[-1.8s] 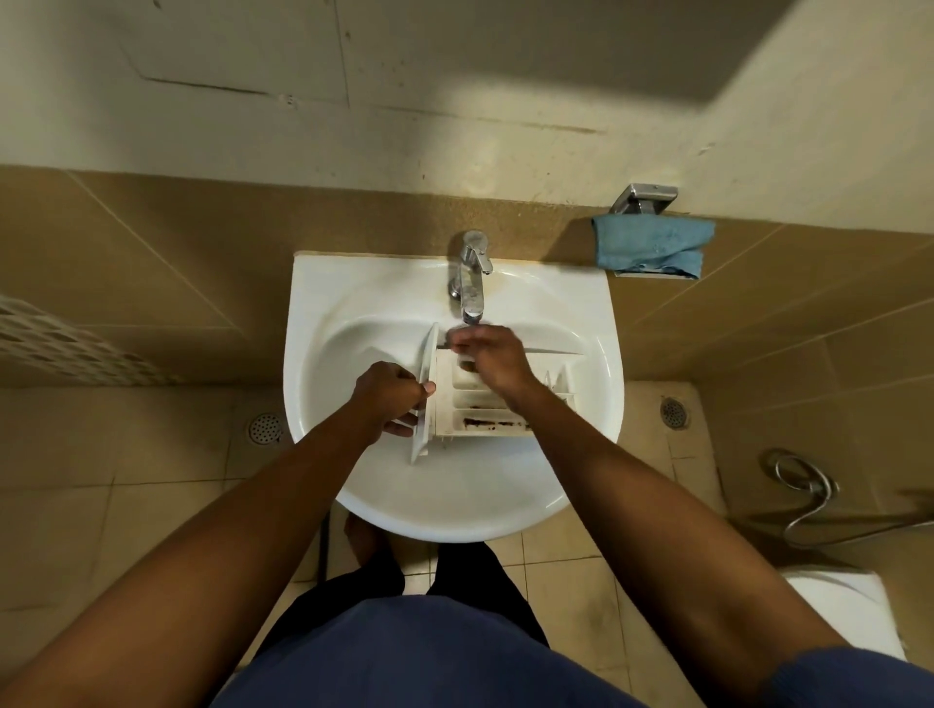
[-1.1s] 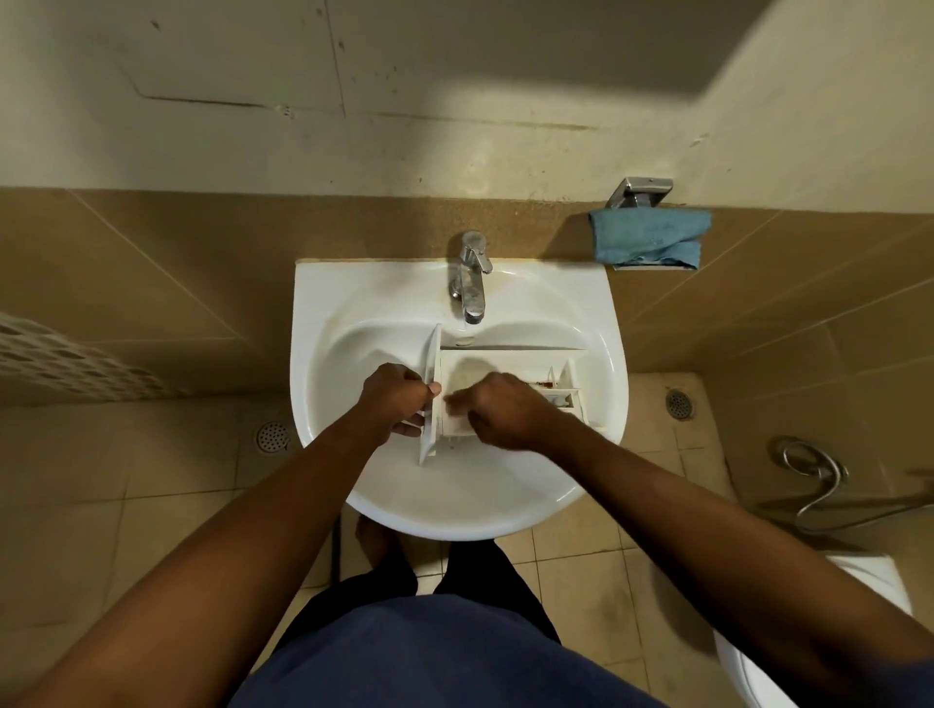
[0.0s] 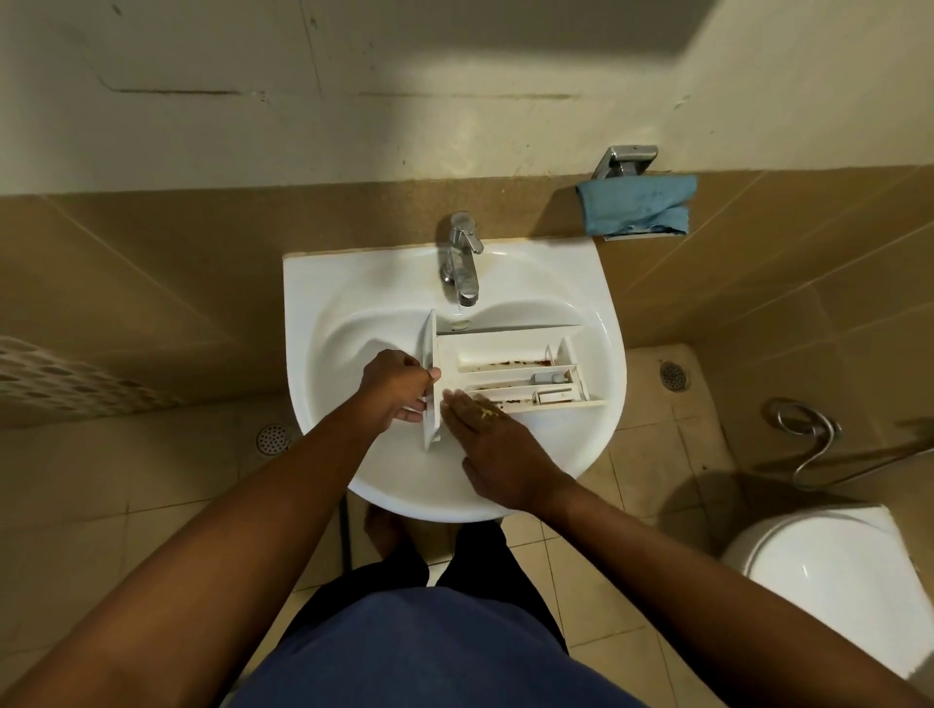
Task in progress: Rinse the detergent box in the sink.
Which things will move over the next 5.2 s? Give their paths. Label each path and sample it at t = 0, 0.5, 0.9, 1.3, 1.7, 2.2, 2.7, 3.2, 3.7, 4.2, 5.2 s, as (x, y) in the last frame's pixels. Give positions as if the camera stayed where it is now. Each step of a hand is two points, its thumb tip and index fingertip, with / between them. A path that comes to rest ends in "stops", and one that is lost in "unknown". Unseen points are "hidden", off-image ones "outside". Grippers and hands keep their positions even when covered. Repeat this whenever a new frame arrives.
right hand: (476, 459)/(451, 410) (493, 448)/(467, 420) (479, 328)/(463, 326) (465, 291)/(438, 300) (466, 286)/(436, 294) (478, 312)/(454, 332) (464, 344)/(449, 362) (472, 389)/(457, 381) (465, 370)/(450, 354) (488, 321)/(474, 320) (473, 309)/(449, 319)

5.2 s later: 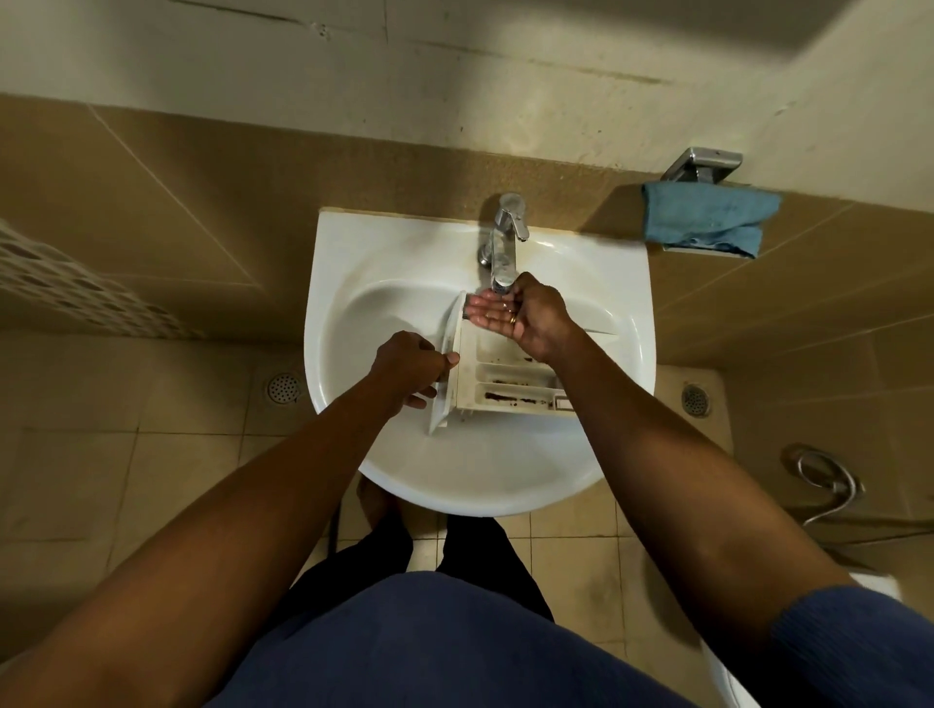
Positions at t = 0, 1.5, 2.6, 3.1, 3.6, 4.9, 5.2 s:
right hand: (505, 297)/(478, 304) (467, 424)/(465, 382) (468, 407)/(462, 369) (493, 291)/(484, 294) (503, 269)/(472, 270) (474, 367)/(468, 352) (492, 442)/(478, 396)

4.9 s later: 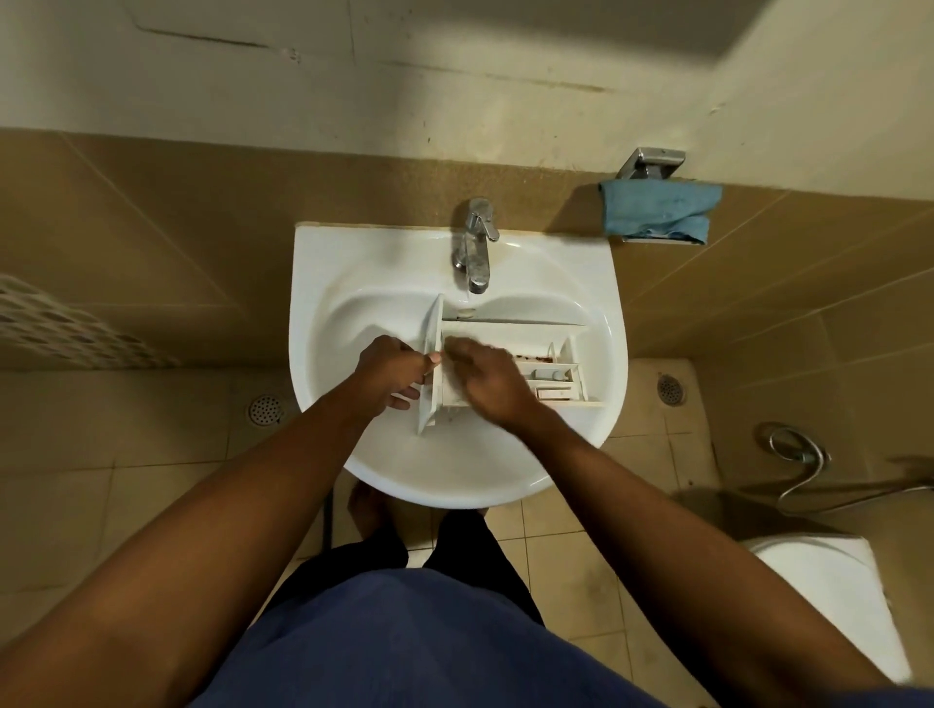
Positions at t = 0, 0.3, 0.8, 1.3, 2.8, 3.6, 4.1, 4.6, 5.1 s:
left hand: (440, 354)/(424, 368) (439, 355)/(424, 361) (439, 358)/(429, 359) (441, 343)/(432, 353) (440, 341)/(423, 339) stops
right hand: (457, 364)/(450, 351) (480, 434)/(462, 392) (496, 362)/(482, 365) (481, 281)/(447, 288) (491, 421)/(484, 417) (462, 407)/(455, 401) (468, 389)/(474, 391) (467, 400)/(471, 384) (480, 319)/(482, 320)

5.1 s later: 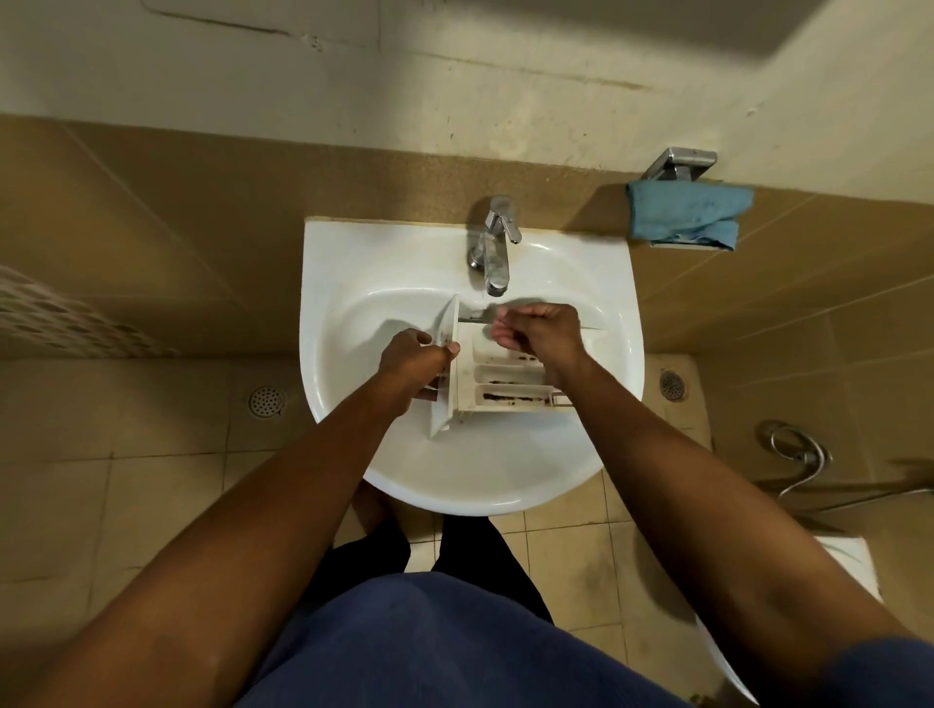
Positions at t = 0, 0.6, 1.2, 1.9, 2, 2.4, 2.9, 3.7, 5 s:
right hand: (496, 322)/(498, 323) (503, 273)/(492, 267) (509, 275)/(483, 280) (504, 362)/(492, 370) (521, 357)/(531, 373) (504, 369)/(497, 366) (509, 355)/(522, 380) (474, 345)/(495, 379) (500, 289)/(472, 292)

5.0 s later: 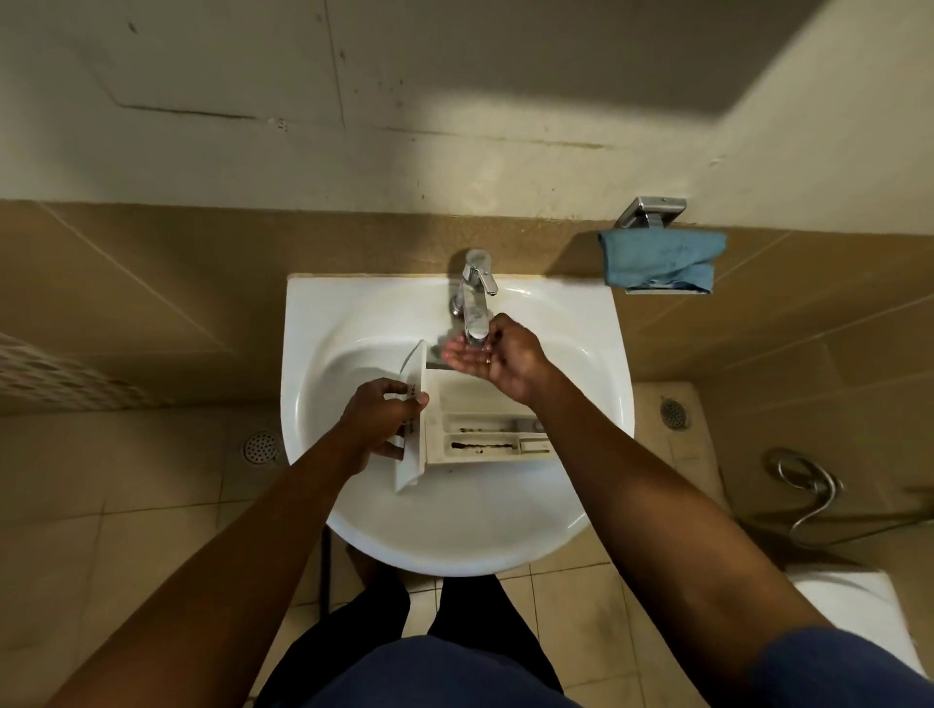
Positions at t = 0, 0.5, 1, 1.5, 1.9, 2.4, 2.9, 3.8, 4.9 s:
white plastic detergent drawer: (480, 416) (482, 419) (486, 424) (471, 410) (464, 410) stops
left hand: (427, 398)/(415, 393) (427, 395)/(415, 391) (428, 396)/(414, 392) (418, 398)/(401, 388) (418, 398)/(397, 389) (418, 398)/(394, 390) (417, 397)/(393, 391) (415, 395)/(393, 394) (415, 397)/(393, 400)
right hand: (481, 338)/(454, 341) (501, 406)/(510, 414) (508, 412)/(518, 424) (479, 334)/(447, 329) (473, 321)/(445, 337) (477, 393)/(491, 406) (462, 381)/(471, 392) (505, 380)/(516, 377) (484, 330)/(453, 330)

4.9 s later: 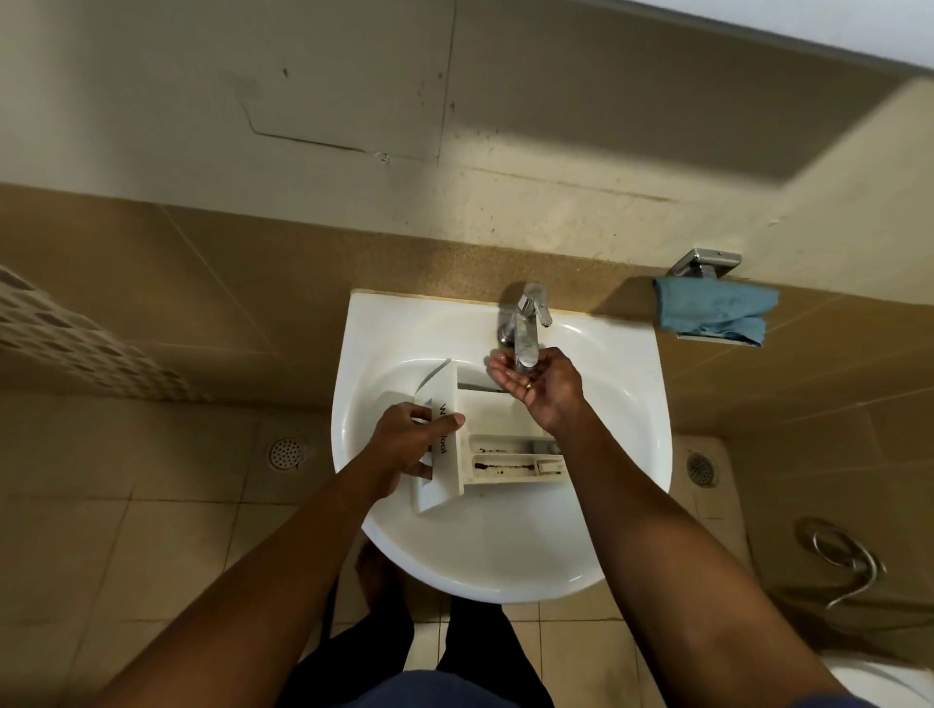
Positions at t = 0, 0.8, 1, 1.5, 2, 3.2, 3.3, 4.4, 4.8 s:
left hand: (461, 416)/(437, 417) (461, 416)/(439, 416) (462, 417)/(439, 418) (464, 415)/(442, 417) (467, 418)/(443, 410) (470, 418)/(448, 399) stops
right hand: (532, 360)/(500, 356) (535, 413)/(538, 426) (525, 411)/(526, 426) (466, 420)/(470, 434) (515, 379)/(503, 389) (505, 417)/(484, 436) (498, 435)/(478, 443) (528, 393)/(512, 392) (521, 352)/(495, 354)

